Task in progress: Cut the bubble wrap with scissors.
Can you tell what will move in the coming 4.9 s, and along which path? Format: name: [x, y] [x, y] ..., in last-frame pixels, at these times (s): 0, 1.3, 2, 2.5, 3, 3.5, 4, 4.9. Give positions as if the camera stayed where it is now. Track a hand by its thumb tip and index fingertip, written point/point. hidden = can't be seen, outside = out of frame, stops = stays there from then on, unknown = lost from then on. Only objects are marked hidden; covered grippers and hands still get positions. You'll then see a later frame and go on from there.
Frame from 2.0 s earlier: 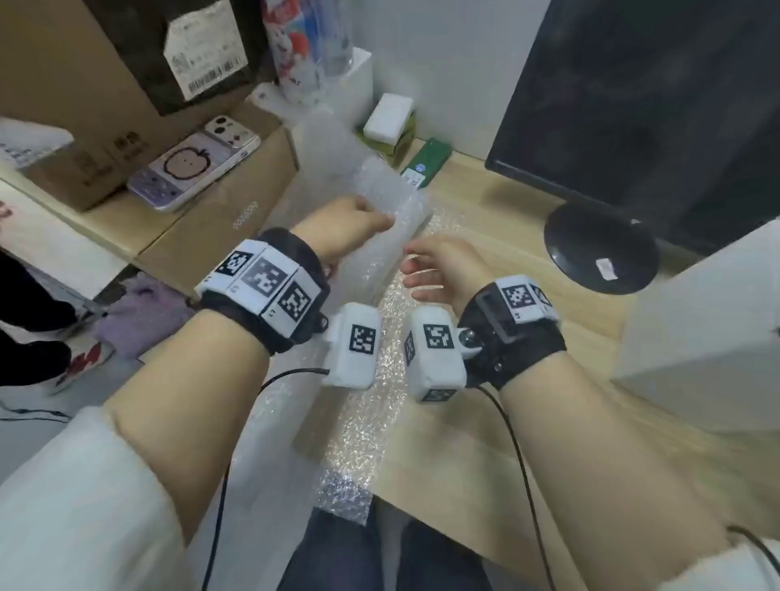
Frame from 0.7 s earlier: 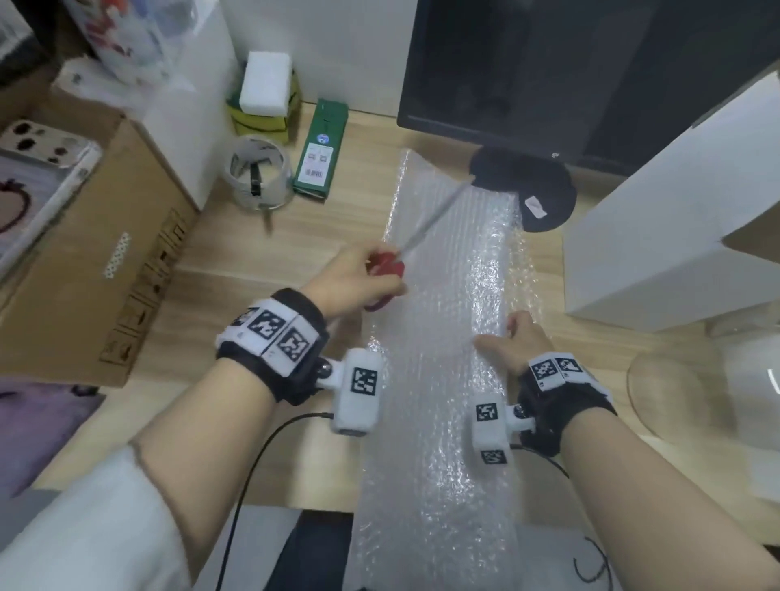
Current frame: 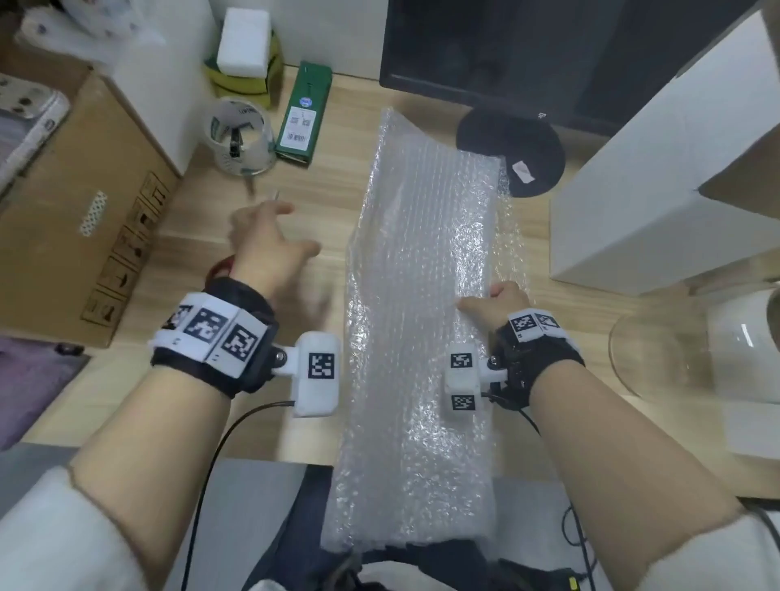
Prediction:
red-handled scissors: [234, 250] [234, 250] [234, 250] [234, 250] [219, 244] [229, 249] [227, 231] [441, 288]
roll of clear bubble wrap: [420, 329] [328, 325] [339, 300] [345, 306] stops
left hand: [314, 245]/[293, 211] [244, 264]/[225, 226] [286, 292]/[259, 264] [267, 305]/[226, 269] [198, 264]/[209, 277] [217, 268]/[212, 279] [200, 257]/[190, 247] [467, 293]/[472, 298]
right hand: [460, 305]/[478, 300] [407, 364]/[424, 287] [304, 326]/[328, 265] [313, 339]/[343, 267] [319, 338]/[347, 268] [318, 338]/[345, 265] [318, 339]/[344, 267] [488, 317]/[484, 309]

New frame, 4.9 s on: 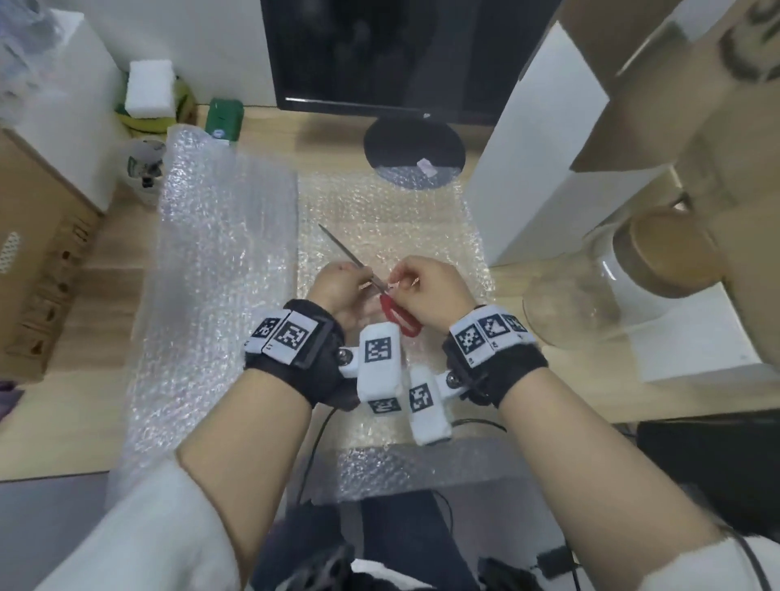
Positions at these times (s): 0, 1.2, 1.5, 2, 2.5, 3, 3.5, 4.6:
red-handled scissors: [375, 284] [483, 280] [481, 293] [478, 344] [479, 350] [460, 352] [459, 350] [440, 341]
roll of clear bubble wrap: [274, 299] [274, 299] [270, 305] [229, 295] [226, 296] [232, 304] [236, 310] [243, 316]
left hand: [373, 274]/[372, 275] [495, 329]/[457, 337] [459, 323]/[448, 328] [369, 352]/[362, 358] [369, 379]/[371, 372] [391, 399]/[385, 382] [407, 385]/[393, 380] [404, 375]/[404, 371]
right hand: [392, 291]/[389, 285] [473, 306]/[475, 287] [468, 317]/[471, 308] [484, 366]/[483, 370] [499, 349]/[468, 372] [471, 345]/[455, 369] [464, 348]/[462, 366] [435, 341]/[447, 364]

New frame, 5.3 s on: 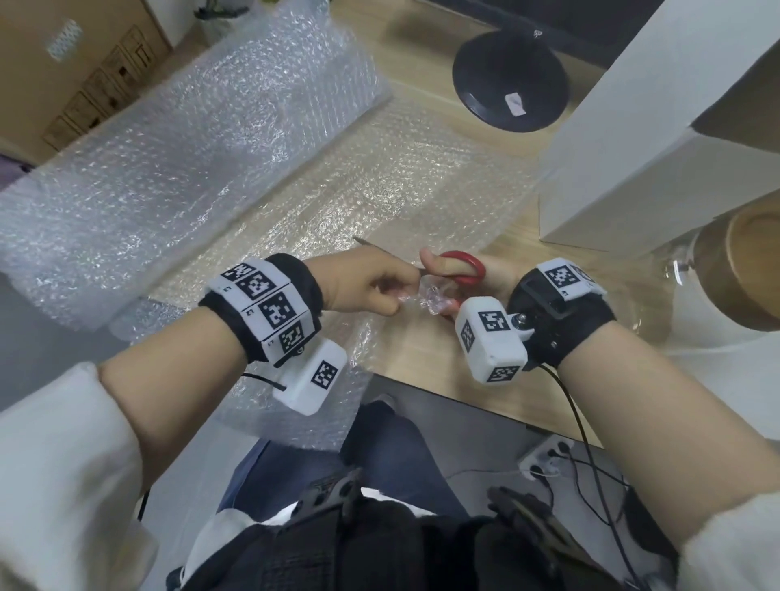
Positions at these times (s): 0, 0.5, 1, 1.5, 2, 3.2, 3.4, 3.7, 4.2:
red-handled scissors: [427, 267] [416, 255] [395, 251] [380, 249] [360, 240] [362, 230] [362, 229] [346, 220] [358, 219]
roll of clear bubble wrap: [256, 195] [243, 200] [238, 200] [238, 199] [226, 196] [236, 193] [237, 196] [242, 191] [256, 191]
left hand: [397, 306]/[398, 303] [398, 304]/[398, 300] [388, 306]/[381, 302] [348, 282]/[273, 204] [352, 290]/[272, 204] [327, 243]/[315, 239] [327, 245]/[316, 243] [323, 252]/[317, 243] [336, 250]/[331, 246]
right hand: [413, 255]/[428, 300] [390, 244]/[385, 299] [381, 232]/[378, 266] [373, 237]/[386, 275] [344, 223]/[364, 286] [331, 236]/[350, 275] [333, 225]/[346, 263] [320, 209]/[334, 266] [332, 212]/[351, 246]

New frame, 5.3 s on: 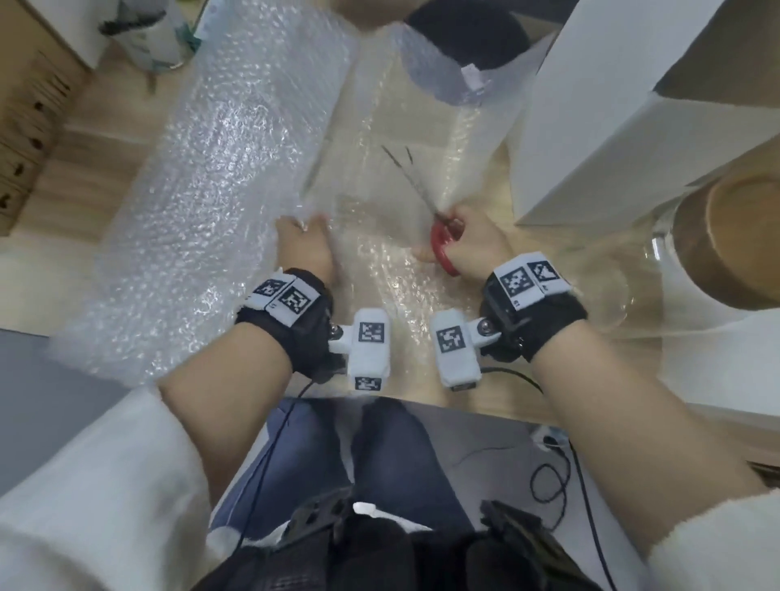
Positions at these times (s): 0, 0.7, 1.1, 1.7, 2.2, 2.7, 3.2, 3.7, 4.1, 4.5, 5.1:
red-handled scissors: [430, 213] [464, 243] [482, 262] [466, 232] [504, 231] [474, 234] [376, 245] [388, 211] [332, 196] [313, 184] [299, 183]
roll of clear bubble wrap: [286, 195] [259, 207] [259, 209] [259, 209] [259, 209] [251, 201] [237, 205] [218, 186] [213, 182] [208, 179] [199, 183]
left hand: [320, 211]/[314, 219] [228, 240]/[232, 187] [232, 231]/[232, 184] [302, 238]/[319, 181] [309, 229]/[329, 207] [331, 205]/[340, 189] [388, 280]/[422, 272] [316, 228]/[322, 252] [326, 253]/[330, 264] [319, 256]/[322, 265] [318, 272]/[297, 268]
right hand: [414, 244]/[431, 223] [464, 265]/[468, 273] [476, 282]/[493, 279] [461, 255]/[468, 251] [492, 257]/[500, 243] [454, 263]/[463, 239] [387, 298]/[374, 273] [381, 198]/[387, 248] [321, 180]/[334, 225] [294, 177]/[317, 214] [290, 181]/[312, 210]

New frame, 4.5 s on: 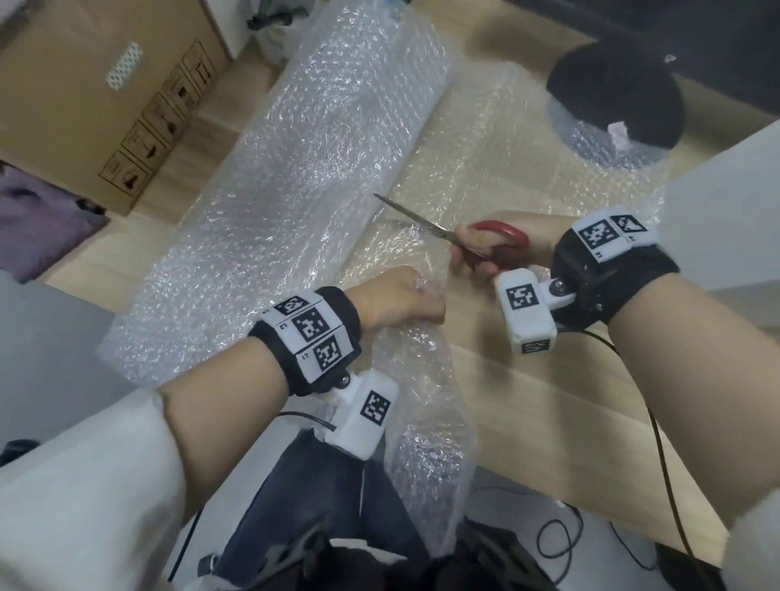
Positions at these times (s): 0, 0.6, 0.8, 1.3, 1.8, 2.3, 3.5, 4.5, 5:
red-handled scissors: [456, 235] [438, 229] [460, 234] [638, 227] [512, 293] [340, 518] [311, 453] [322, 427] [329, 392]
roll of clear bubble wrap: [347, 207] [339, 210] [347, 205] [390, 204] [344, 248] [344, 248] [363, 246] [367, 235] [364, 228]
left hand: [448, 313]/[442, 318] [440, 327]/[424, 322] [458, 311]/[446, 317] [495, 216]/[496, 263] [342, 312]/[353, 340] [306, 397]/[299, 412] [327, 403]/[335, 397] [331, 389]/[329, 405] [322, 383]/[315, 403]
right hand: [447, 229]/[445, 261] [433, 228]/[440, 256] [455, 229]/[458, 272] [674, 228]/[571, 252] [464, 297]/[473, 280] [305, 553]/[337, 542] [271, 465]/[287, 435] [302, 406]/[301, 428] [306, 370]/[308, 391]

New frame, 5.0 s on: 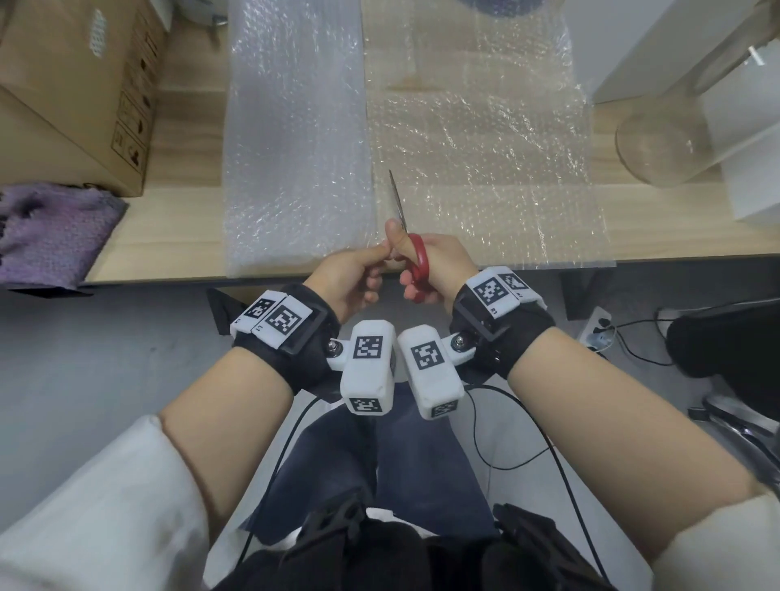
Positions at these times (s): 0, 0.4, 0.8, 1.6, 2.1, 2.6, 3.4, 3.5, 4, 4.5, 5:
red-handled scissors: [406, 234] [399, 208] [396, 174] [398, 141] [391, 123] [405, 115] [409, 99] [410, 96] outside [163, 36] [189, 84]
roll of clear bubble wrap: [353, 134] [350, 138] [349, 129] [351, 134] [345, 130] [355, 113] stops
left hand: [391, 246]/[395, 258] [391, 236]/[395, 250] [391, 245]/[381, 264] [387, 268]/[393, 278] [382, 269]/[384, 277] [377, 202]/[383, 217] [372, 191]/[372, 113] [373, 192]/[371, 114] [345, 6]/[371, 52] [215, 82]/[191, 90] [316, 52]/[303, 30]
right hand: [384, 214]/[385, 253] [377, 184]/[389, 236] [374, 154]/[386, 200] [368, 125]/[388, 166] [359, 105]/[381, 157] [369, 102]/[390, 150] [375, 102]/[385, 139] [379, 101]/[385, 141] [327, 47]/[354, 45] [266, 76]/[265, 63] [460, 156]/[459, 136]

